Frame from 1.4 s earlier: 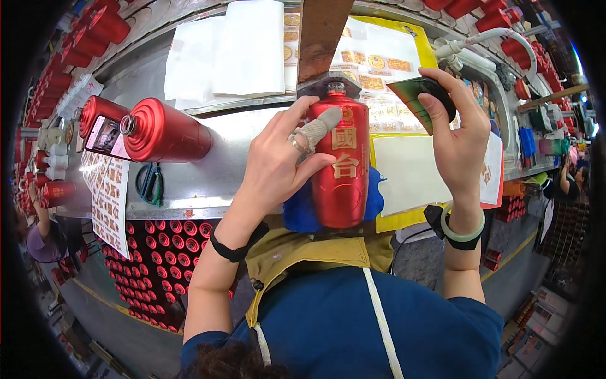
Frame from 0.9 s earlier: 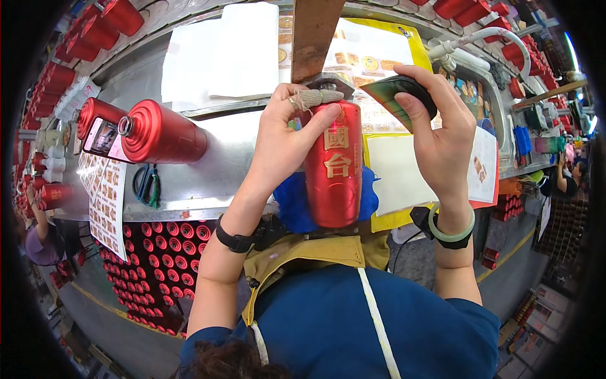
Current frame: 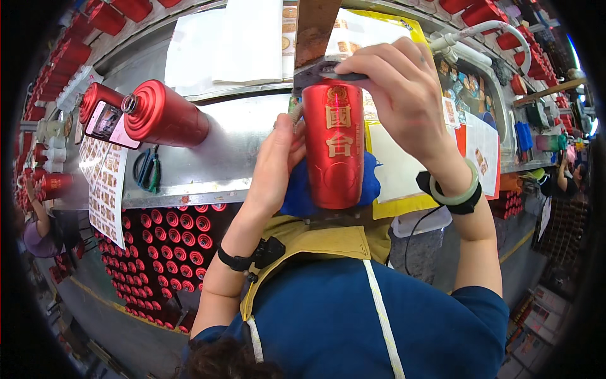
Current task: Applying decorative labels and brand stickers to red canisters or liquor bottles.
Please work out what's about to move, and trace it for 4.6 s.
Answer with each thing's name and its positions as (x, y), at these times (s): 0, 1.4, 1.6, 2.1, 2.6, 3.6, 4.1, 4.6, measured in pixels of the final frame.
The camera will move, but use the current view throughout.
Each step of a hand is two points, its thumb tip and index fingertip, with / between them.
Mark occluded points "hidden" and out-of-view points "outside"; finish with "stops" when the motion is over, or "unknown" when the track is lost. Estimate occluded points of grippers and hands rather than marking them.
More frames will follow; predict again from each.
red liquor bottle with gold characters: (334, 142) (330, 122) (325, 140) (316, 144) (316, 146) (335, 146) stops
dark green scraper card: (348, 77) hidden (353, 44) (460, 77) hidden hidden (481, 177) (413, 186)
gold medallion label strip: hidden hidden hidden hidden hidden (483, 67) (405, 143) (342, 198)
left hand: (281, 112)/(306, 106) (263, 113)/(312, 109) (254, 118)/(296, 110) (253, 124)/(289, 118) (261, 124)/(294, 117) (431, 105)/(429, 87) (407, 146)/(401, 105) (313, 194)/(317, 166)
right hand: (358, 79)/(352, 68) (321, 174)/(312, 160) (366, 53)/(364, 40) (450, 77)/(460, 84) (449, 86)/(457, 89) (490, 75)/(480, 70) (440, 161)/(452, 143) (382, 203)/(384, 196)

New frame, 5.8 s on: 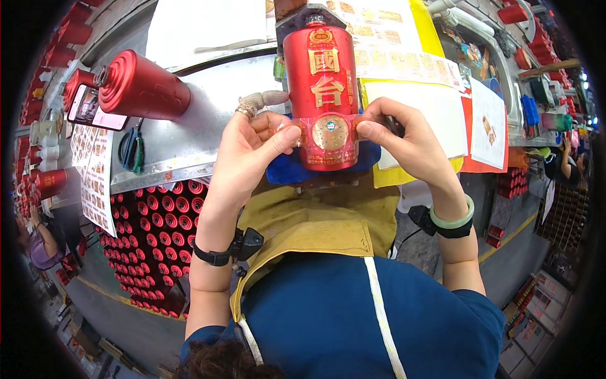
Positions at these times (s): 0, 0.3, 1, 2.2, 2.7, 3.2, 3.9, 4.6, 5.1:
dark green scraper card: (392, 125) (391, 125) (392, 125) (392, 125) (392, 125) (388, 152) (385, 147) (387, 141) (388, 138)
gold medallion label strip: (329, 133) (329, 132) (330, 133) (330, 132) (331, 132) (330, 132) (340, 121) (330, 130) (329, 128)
left hand: (296, 130)/(281, 104) (295, 130)/(278, 107) (295, 128)/(283, 107) (296, 129)/(282, 112) (295, 128)/(281, 108) (275, 120)/(253, 90) (325, 171)/(268, 97) (329, 162)/(284, 84) (324, 145)/(289, 89)
right hand: (358, 129)/(362, 129) (359, 127)/(362, 129) (359, 125)/(361, 129) (358, 123)/(361, 127) (358, 124)/(361, 128) (342, 181)/(366, 89) (325, 177)/(364, 83) (375, 81)/(350, 64) (346, 145)/(360, 106)

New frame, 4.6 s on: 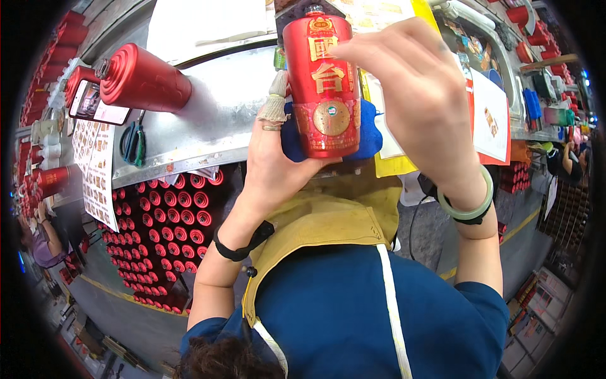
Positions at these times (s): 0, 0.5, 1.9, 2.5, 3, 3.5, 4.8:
dark green scraper card: (388, 129) (389, 126) (386, 135) (365, 163) (382, 152) (396, 126) (389, 131)
gold medallion label strip: (330, 118) (330, 116) (326, 116) (325, 118) (324, 115) (326, 116) (314, 119)
left hand: (331, 151)/(284, 73) (324, 133)/(290, 79) (307, 140)/(290, 85) (329, 170)/(324, 140) (341, 167)/(340, 134) (334, 149)/(307, 97) (333, 149)/(290, 70)
right hand: (375, 67)/(349, 50) (347, 134)/(360, 96) (380, 109)/(372, 91) (369, 147)/(370, 133) (388, 134)/(388, 124) (405, 112)/(398, 101) (365, 115)/(377, 110)

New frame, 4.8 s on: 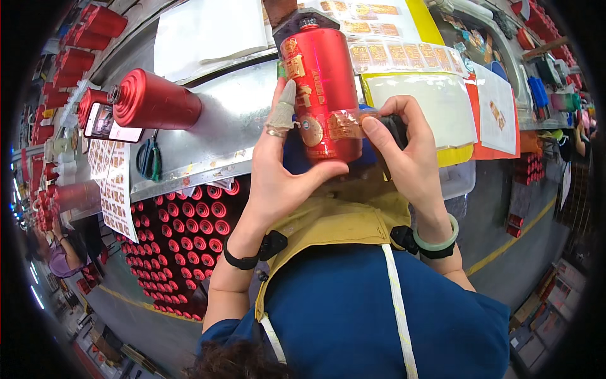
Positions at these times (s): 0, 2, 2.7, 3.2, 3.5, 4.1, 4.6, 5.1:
dark green scraper card: (390, 135) (382, 121) (390, 118) (397, 119) (394, 113) (380, 130) (391, 137) (382, 148)
left hand: (337, 157)/(290, 84) (321, 127)/(294, 83) (309, 127)/(266, 84) (339, 167)/(337, 138) (345, 168)/(296, 91) (335, 154)/(298, 95) (338, 162)/(291, 92) (332, 141)/(292, 80)
right hand: (366, 122)/(378, 116) (379, 110)/(380, 99) (389, 104)/(391, 91) (398, 107)/(395, 96) (397, 99)/(392, 88) (339, 141)/(356, 99) (365, 130)/(371, 95) (371, 143)/(381, 126)

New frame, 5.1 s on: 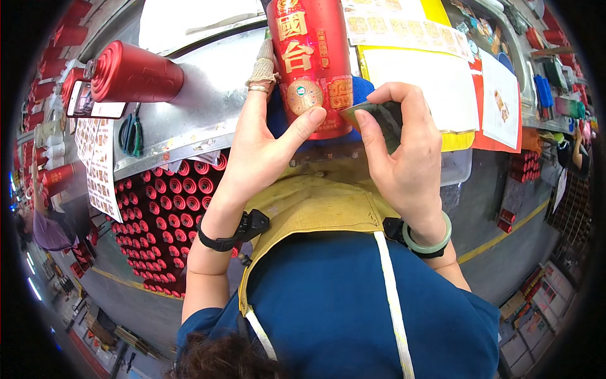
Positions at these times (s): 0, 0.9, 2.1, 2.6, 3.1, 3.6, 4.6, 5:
red liquor bottle with gold characters: (311, 64) (309, 65) (312, 59) (310, 59) (304, 64) (305, 64) (294, 92) (293, 92)
dark green scraper card: (377, 123) (369, 123) (378, 124) (377, 122) (387, 118) (421, 49) hidden hidden
gold medallion label strip: (305, 98) (304, 98) (303, 100) (301, 104) (296, 106) (297, 109) (298, 147) (298, 147)
left hand: (320, 113)/(280, 46) (317, 114)/(275, 46) (338, 112)/(275, 41) (335, 114)/(274, 43) (321, 145)/(321, 110) (325, 141)/(292, 76) (313, 155)/(274, 109) (308, 147)/(275, 113)
right hand: (364, 118)/(377, 99) (338, 119)/(363, 102) (356, 122)/(367, 107) (361, 118)/(371, 107) (372, 111)/(382, 100) (400, 47)/(408, 28) (402, 17)/outside (399, 15)/outside

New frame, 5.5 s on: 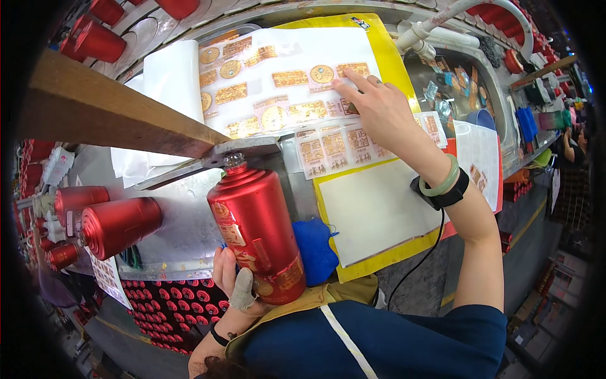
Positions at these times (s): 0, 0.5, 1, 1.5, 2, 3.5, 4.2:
dark green scraper card: hidden hidden (351, 81) (353, 91) (352, 89) (363, 242) (358, 269)
gold medallion label strip: (267, 285) (268, 285) (271, 285) (271, 285) (272, 285) (254, 268) (260, 262)
gold medallion label strip: (322, 74) (321, 74) (333, 70) (325, 68) (327, 64) (339, 75) (339, 75)
left hand: (280, 275)/(244, 269) (287, 277)/(249, 268) (293, 279)/(251, 268) (294, 282)/(254, 268) (291, 277)/(255, 267) (282, 266)/(235, 256) (285, 266)/(237, 247)
right hand: (363, 105)/(340, 85) (347, 94)/(318, 78) (361, 82)/(331, 68) (357, 93)/(321, 76) (358, 90)/(324, 73) (362, 238)/(340, 220) (352, 264)/(331, 251)

